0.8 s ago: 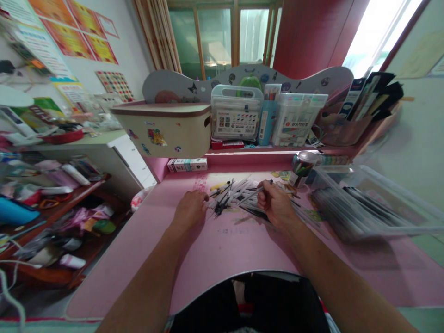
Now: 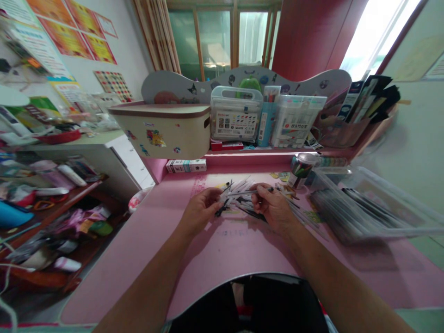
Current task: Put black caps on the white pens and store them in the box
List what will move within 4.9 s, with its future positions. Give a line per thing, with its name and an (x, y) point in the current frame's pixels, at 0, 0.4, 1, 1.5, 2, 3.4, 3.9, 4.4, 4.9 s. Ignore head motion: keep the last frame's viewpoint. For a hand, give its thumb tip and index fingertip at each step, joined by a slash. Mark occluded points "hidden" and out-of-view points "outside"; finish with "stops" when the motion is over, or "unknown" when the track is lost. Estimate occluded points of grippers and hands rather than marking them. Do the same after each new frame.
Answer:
white pen: (240, 192) (239, 194) (231, 205) (226, 205) (228, 206) (344, 155) hidden hidden hidden
left hand: (223, 203)/(223, 196) (226, 205)/(226, 200) (218, 193)/(220, 196) (216, 193)/(218, 200) (219, 194)/(220, 201) (221, 196)/(217, 192) (223, 196)/(217, 191) (222, 195)/(217, 191) (219, 193)/(216, 192)
right hand: (256, 186)/(252, 191) (255, 188)/(251, 192) (240, 213)/(235, 209) (238, 215)/(234, 220) (235, 215)/(234, 217) (334, 165)/(325, 167) (359, 201)/(360, 203) (352, 184)/(353, 187) (277, 214)/(274, 214)

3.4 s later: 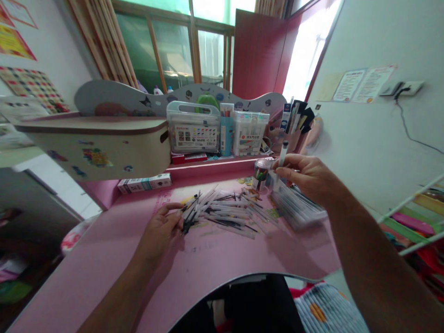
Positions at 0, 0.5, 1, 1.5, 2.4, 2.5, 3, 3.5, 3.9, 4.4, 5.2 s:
white pen: hidden hidden hidden hidden (185, 217) (185, 217) (182, 216) (182, 216) (184, 216) (185, 216) (170, 211)
left hand: (185, 211)/(182, 208) (187, 211)/(181, 207) (186, 210)/(182, 207) (182, 209)/(180, 208) (183, 211)/(190, 214) (184, 211)/(190, 214) (186, 211)/(189, 214) (189, 212)/(190, 215) (185, 213)/(187, 213) (188, 211)/(189, 214) (167, 211)/(169, 210)
right hand: (275, 170)/(270, 172) (302, 193)/(303, 196) (295, 181)/(296, 183) (243, 218)/(241, 218) (233, 224)/(233, 228) (230, 227)/(230, 229) (228, 228)/(228, 230) (225, 223)/(224, 225) (225, 223)/(223, 224) (221, 233)/(219, 231) (237, 185)/(239, 187)

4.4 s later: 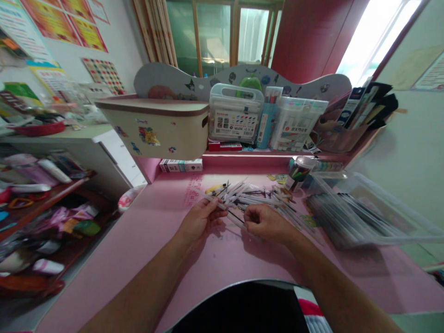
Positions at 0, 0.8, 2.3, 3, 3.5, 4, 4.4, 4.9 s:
white pen: (216, 203) (203, 196) (184, 188) (212, 203) stops
left hand: (219, 199)/(220, 202) (200, 195)/(203, 195) (189, 186)/(191, 187) (218, 202)/(220, 201) (221, 202)/(222, 201) (224, 204)/(224, 201) stops
right hand: (250, 229)/(248, 227) (275, 182)/(276, 184) (212, 218)/(209, 222) (235, 210)/(236, 207) (236, 209)/(237, 205) (238, 214)/(236, 211) (236, 221)/(234, 216) (238, 212)/(236, 211)

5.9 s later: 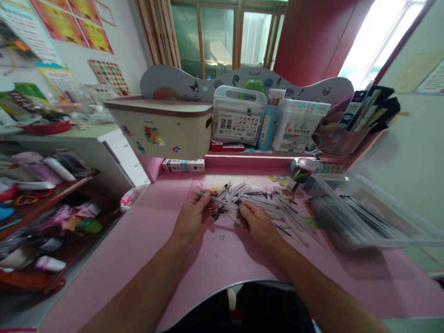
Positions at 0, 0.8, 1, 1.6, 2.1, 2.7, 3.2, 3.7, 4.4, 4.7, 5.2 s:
white pen: (217, 201) (224, 205) (241, 191) (242, 191) (241, 192) (231, 204) (226, 207) (226, 207) (229, 211) stops
left hand: (213, 192)/(212, 194) (225, 199)/(225, 201) (214, 196)/(220, 196) (224, 210)/(223, 208) (218, 206)/(221, 207) (215, 196)/(210, 192) (216, 195)/(212, 193) (213, 194)/(215, 205) (220, 201)/(217, 214) (221, 202)/(217, 215) (216, 199)/(219, 212)
right hand: (239, 207)/(241, 218) (233, 217)/(230, 217) (244, 201)/(244, 204) (244, 201)/(247, 203) (244, 203)/(245, 198) (233, 216)/(236, 223) (235, 218)/(233, 226) (235, 217)/(234, 226) (240, 219)/(244, 230) (238, 222)/(246, 231) (244, 222)/(241, 226)

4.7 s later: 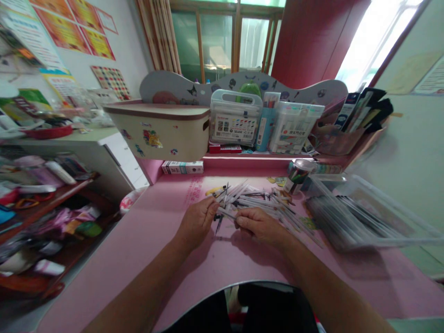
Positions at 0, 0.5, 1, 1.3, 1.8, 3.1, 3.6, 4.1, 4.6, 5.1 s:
white pen: (227, 214) (226, 215) (309, 194) (355, 183) hidden hidden hidden hidden hidden hidden
white pen: hidden hidden (247, 231) (247, 231) (247, 231) (232, 223) (217, 205) (194, 200) (208, 200) (211, 201)
thin pen refill: hidden hidden hidden hidden hidden hidden hidden hidden (236, 205) (236, 221)
left hand: (218, 203)/(214, 215) (213, 200)/(216, 212) (216, 201)/(220, 207) (215, 200)/(218, 206) (217, 203)/(219, 207) (203, 192)/(203, 192) (210, 195)/(212, 201) (189, 185)/(192, 193) (202, 191)/(203, 195) (201, 192)/(204, 195)

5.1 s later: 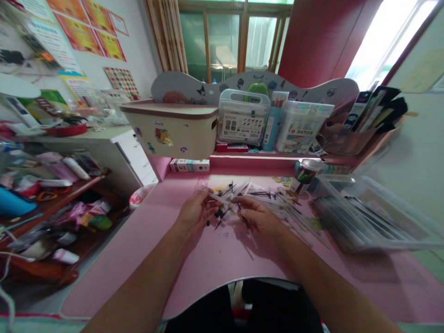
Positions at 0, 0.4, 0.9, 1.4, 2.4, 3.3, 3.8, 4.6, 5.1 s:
white pen: (218, 198) (216, 198) (217, 200) (221, 200) (231, 191) (240, 218) (239, 238) (231, 228) (229, 211)
thin pen refill: (243, 218) (247, 227) (250, 229) (247, 213) hidden hidden hidden hidden hidden
small black pen cap: (208, 223) (208, 223) (208, 223) (208, 223) (208, 223) (225, 214) (235, 209) hidden hidden
left hand: (208, 189)/(211, 192) (206, 190)/(210, 192) (212, 190)/(214, 194) (214, 196)/(217, 193) (214, 191)/(208, 189) (209, 221)/(207, 224) (236, 211)/(233, 215) (241, 220)/(238, 204) (235, 211)/(240, 209)
right hand: (238, 213)/(235, 199) (237, 218)/(237, 211) (237, 221)/(237, 212) (241, 206)/(240, 210) (246, 200)/(246, 192) (251, 197)/(251, 195) (235, 215)/(232, 206) (246, 200)/(250, 196) (244, 204)/(243, 199)

